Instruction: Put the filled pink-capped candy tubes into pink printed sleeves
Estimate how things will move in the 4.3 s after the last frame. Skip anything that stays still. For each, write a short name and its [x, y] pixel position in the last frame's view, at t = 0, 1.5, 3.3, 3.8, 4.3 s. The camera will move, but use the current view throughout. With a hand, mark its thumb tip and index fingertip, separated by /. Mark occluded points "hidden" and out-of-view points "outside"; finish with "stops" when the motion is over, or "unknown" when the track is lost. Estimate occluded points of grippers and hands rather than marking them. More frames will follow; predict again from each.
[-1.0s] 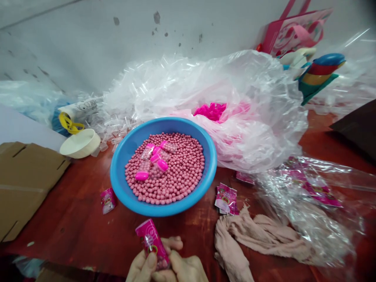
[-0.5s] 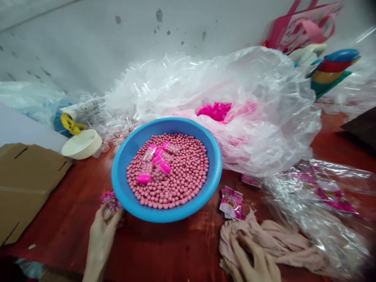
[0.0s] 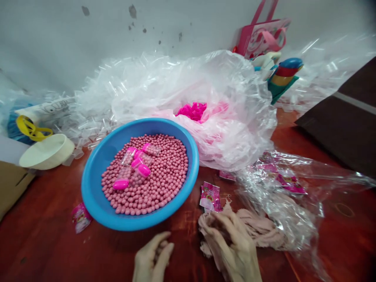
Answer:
pale pink cloth rag: [241, 231] [252, 233] [252, 233] [249, 230] [252, 228]
pink printed sleeve stack: [210, 197] [213, 221] [206, 222] hidden hidden
left hand: [180, 238]/[178, 234] [213, 212]/[214, 215] [197, 209]/[200, 215] unknown
right hand: [212, 221]/[210, 215] [218, 206]/[215, 209] [214, 201]/[212, 217] [201, 209]/[197, 225] [205, 203]/[206, 219]

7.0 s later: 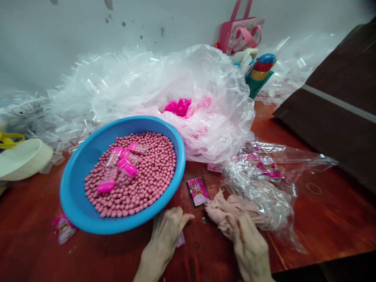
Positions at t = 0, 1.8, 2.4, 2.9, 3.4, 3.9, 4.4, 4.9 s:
pale pink cloth rag: [232, 213] [238, 232] [232, 234] [226, 236] stops
pink printed sleeve stack: [180, 237] [176, 214] stops
pink printed sleeve: hidden hidden hidden hidden [173, 211] [167, 224] [162, 264] [112, 275]
left hand: [186, 211]/[184, 225] [224, 210]/[229, 226] unknown

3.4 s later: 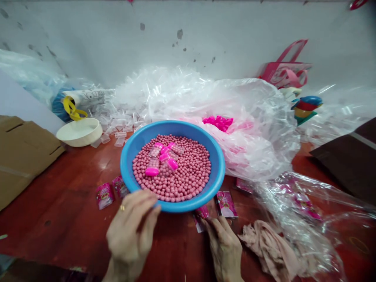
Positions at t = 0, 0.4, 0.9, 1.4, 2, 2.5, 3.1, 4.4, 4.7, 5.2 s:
pink printed sleeve: [203, 213] [202, 221] [214, 248] [184, 236] [127, 190] [132, 178] [149, 175] [183, 167] [185, 172] [188, 177]
pink-capped candy tube: [153, 168] [153, 168] [153, 168] [153, 168] [148, 170] [176, 170] [177, 187] [195, 191] [195, 193] [196, 197]
left hand: [157, 205]/[161, 201] [207, 222]/[212, 221] [223, 248]/[218, 253] [187, 232]/[181, 243] [123, 179]/[124, 184] [129, 171]/[124, 173] [147, 164]/[143, 168] [191, 175]/[184, 168] [198, 181]/[188, 172] [201, 187]/[192, 178]
right hand: [209, 220]/[205, 220] [212, 238]/[215, 226] unknown

